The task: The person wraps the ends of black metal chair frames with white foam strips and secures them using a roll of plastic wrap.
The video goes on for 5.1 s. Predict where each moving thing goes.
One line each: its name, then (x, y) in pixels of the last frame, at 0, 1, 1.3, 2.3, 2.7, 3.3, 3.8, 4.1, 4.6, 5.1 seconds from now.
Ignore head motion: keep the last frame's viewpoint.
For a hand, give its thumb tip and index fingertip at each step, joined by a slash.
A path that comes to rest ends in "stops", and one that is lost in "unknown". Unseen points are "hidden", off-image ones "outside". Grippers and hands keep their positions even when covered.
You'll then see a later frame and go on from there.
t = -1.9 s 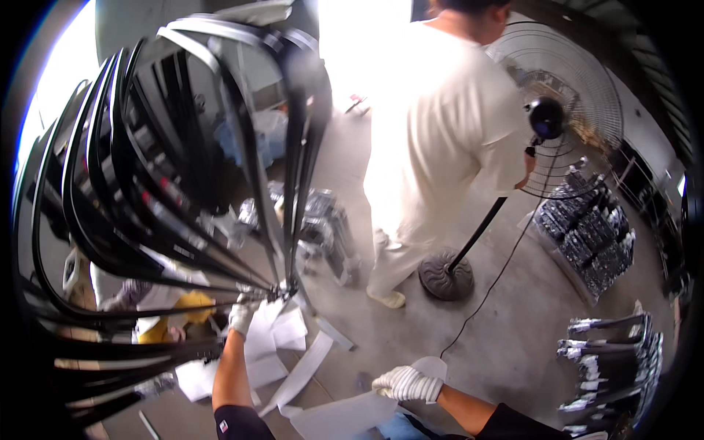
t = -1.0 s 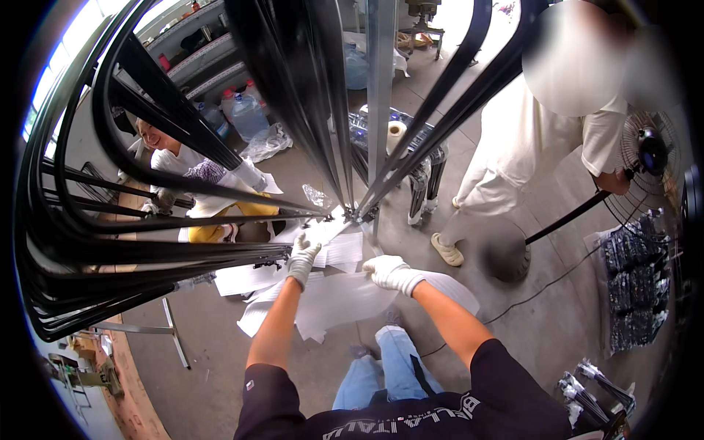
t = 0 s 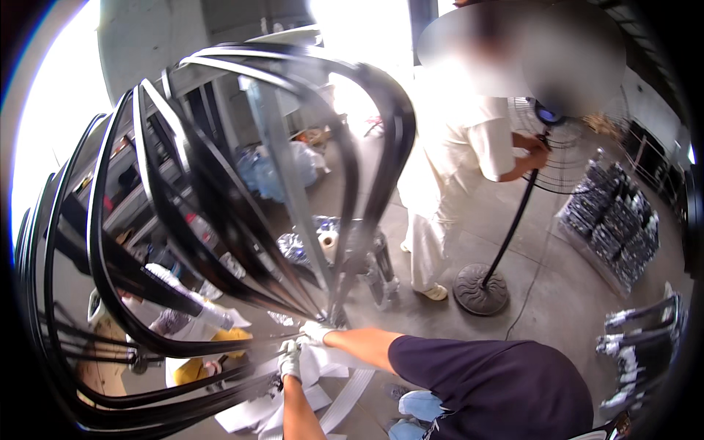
white foam strip: (311, 363) (377, 400) (397, 427) (402, 375) (397, 366) (408, 359) (410, 383) (405, 387) (389, 386) (395, 395)
bunch of black metal chair frames: (215, 225) (215, 225) (215, 225) (215, 225) (242, 263) (267, 260) (260, 281) (260, 290) (224, 308) (243, 320)
left hand: (294, 343)/(298, 347) (346, 395)/(334, 379) (382, 423)/(369, 407) (375, 377)/(368, 378) (367, 367)/(367, 364) (393, 357)/(398, 349) (402, 364)/(401, 351) (398, 366)/(398, 355) (372, 375)/(367, 369) (388, 384)/(387, 372)
right hand: (303, 338)/(303, 333) (359, 382)/(355, 376) (383, 411)/(373, 403) (402, 365)/(400, 358) (405, 347)/(404, 344) (412, 322)/(410, 321) (418, 365)/(414, 366) (408, 368)/(402, 369) (392, 338)/(393, 340) (394, 357)/(389, 349)

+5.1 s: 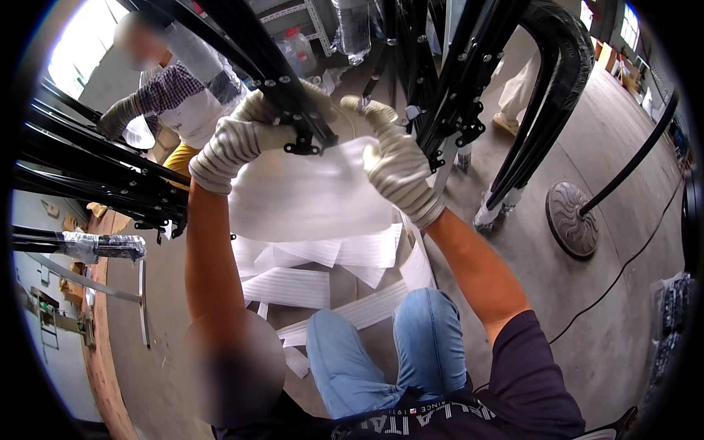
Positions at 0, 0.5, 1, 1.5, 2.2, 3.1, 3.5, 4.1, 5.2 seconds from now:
white foam strip: (308, 198) (296, 200) (321, 184) (355, 179) (361, 167) (368, 160) (340, 209) (365, 175) (342, 181)
bunch of black metal chair frames: (259, 60) (294, 68) (330, 61) (341, 56) (323, 41) (309, 13) (317, 7) (332, 13) outside
left hand: (301, 133)/(319, 102) (300, 126)/(309, 87) (311, 137)/(320, 81) (314, 105)/(326, 86) (296, 82)/(303, 69) (309, 81)/(327, 52) (334, 63)/(340, 41) (339, 86)/(352, 88) (354, 125)/(368, 116)
right hand: (369, 140)/(369, 108) (323, 145)/(321, 137) (346, 131)/(351, 115) (371, 116)/(361, 106) (356, 68)/(361, 69) (382, 132)/(393, 123) (351, 128)/(346, 138) (383, 129)/(384, 133) (385, 176)/(389, 154)

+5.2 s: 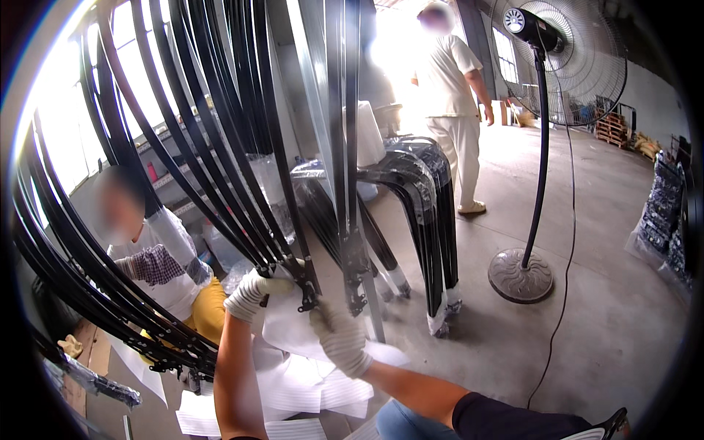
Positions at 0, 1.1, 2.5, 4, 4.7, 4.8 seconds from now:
white foam strip: (292, 324) (296, 326) (311, 312) (349, 328) (319, 341) (309, 352)
bunch of black metal chair frames: (215, 165) (219, 149) (238, 213) (227, 212) (211, 204) (210, 210)
left hand: (288, 287)/(296, 279) (280, 298)/(292, 285) (275, 277)/(285, 255) (302, 242)/(300, 244) (265, 263)/(269, 259) (268, 264)/(271, 262)
right hand: (319, 315)/(318, 300) (313, 305)/(314, 291) (320, 267)/(326, 262) (311, 272)/(322, 271) (315, 280)/(310, 279) (300, 304)/(299, 299)

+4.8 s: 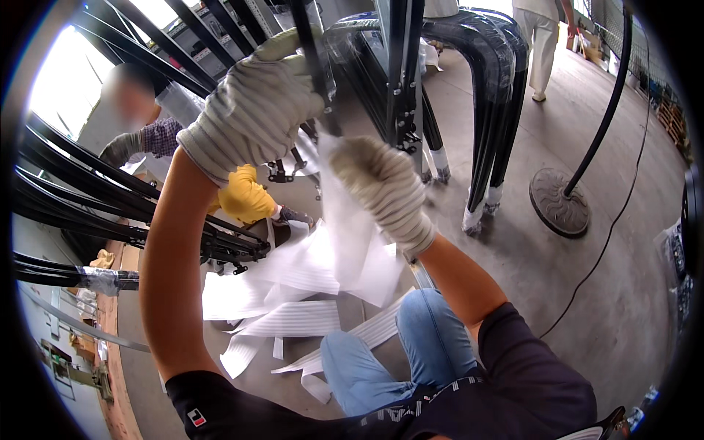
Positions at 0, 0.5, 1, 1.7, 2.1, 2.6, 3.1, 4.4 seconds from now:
white foam strip: (347, 220) (321, 240) (370, 204) (370, 204) (384, 186) (408, 218) (380, 218) (391, 226)
bunch of black metal chair frames: (225, 44) (254, 61) (253, 62) (243, 14) (246, 18) (247, 15) (240, 25) (271, 30)
left hand: (303, 103)/(308, 102) (359, 138)/(388, 112) (370, 142)/(376, 132) (325, 146)/(345, 135) (326, 141)/(341, 132) (324, 142)/(337, 133) (264, 87)/(177, 81) (321, 102)/(328, 97)
right hand: (342, 156)/(342, 151) (332, 180)/(334, 167) (385, 154)/(380, 155) (377, 144)/(373, 142) (380, 132)/(374, 118) (340, 141)/(352, 136) (359, 116)/(362, 101) (342, 118)/(341, 109)

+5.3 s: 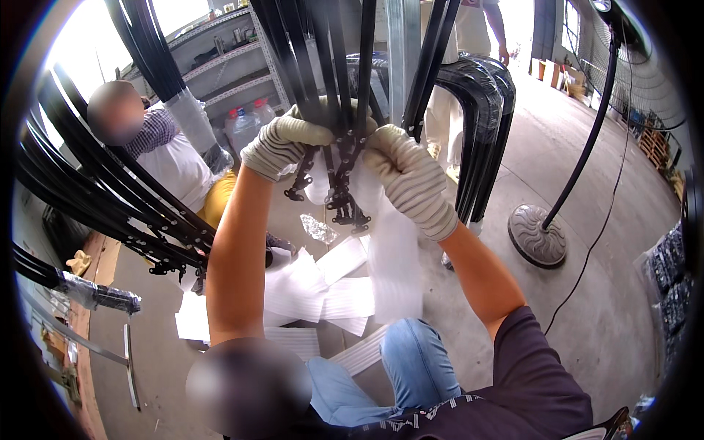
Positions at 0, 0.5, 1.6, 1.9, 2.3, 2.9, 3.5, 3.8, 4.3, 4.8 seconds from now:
white foam strip: (391, 242) (368, 246) (369, 209) (385, 235) (383, 243) (395, 253) (400, 287) (387, 265) (375, 203) (303, 221)
bunch of black metal chair frames: (319, 71) (317, 77) (289, 77) (290, 82) (281, 78) (290, 72) (281, 92) (271, 97) (332, 70) (297, 61)
left hand: (320, 137)/(356, 110) (369, 129)/(294, 90) (352, 132)/(316, 107) (350, 123)/(338, 110) (337, 129)/(300, 106) (354, 135)/(309, 107) (331, 229)/(305, 190) (278, 186)/(248, 153) (339, 169)/(316, 136) (318, 180)/(302, 151)
right hand: (370, 152)/(366, 145) (368, 148)/(364, 148) (388, 192)/(386, 183) (395, 204)/(392, 198) (390, 222)/(384, 214) (398, 219)/(394, 217) (392, 252)/(384, 201) (396, 214)/(387, 187) (361, 148)/(351, 140) (331, 123)/(333, 93)

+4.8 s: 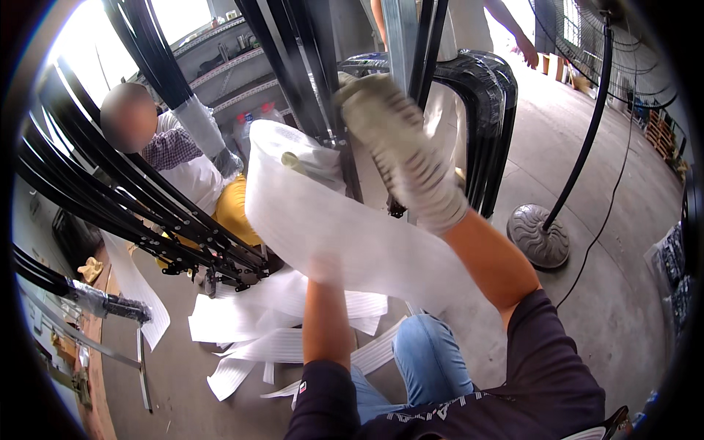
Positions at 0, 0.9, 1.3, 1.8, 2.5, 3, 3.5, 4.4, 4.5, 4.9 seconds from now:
white foam strip: (313, 220) (307, 217) (298, 247) (292, 253) (288, 223) (324, 147) (356, 190) (378, 206) (386, 191) (423, 261)
bunch of black metal chair frames: (303, 66) (315, 64) (311, 71) (310, 77) (320, 74) (342, 53) (265, 75) (266, 62) (274, 62) (312, 60)
left hand: (327, 180)/(311, 152) (300, 143)/(321, 129) (298, 155)/(328, 146) (306, 185)/(329, 173) (268, 227)/(298, 201) (351, 144)/(354, 125) (309, 146)/(327, 143) (338, 140)/(303, 116) (343, 138)/(302, 115) (442, 150)/(398, 101)
right hand: (337, 124)/(338, 96) (352, 130)/(349, 123) (326, 175)/(359, 130) (331, 175)/(369, 126) (361, 123)/(360, 128) (338, 172)/(346, 147) (353, 146)/(328, 103) (388, 206)/(383, 196) (406, 200)/(400, 189) (420, 214)/(417, 211)

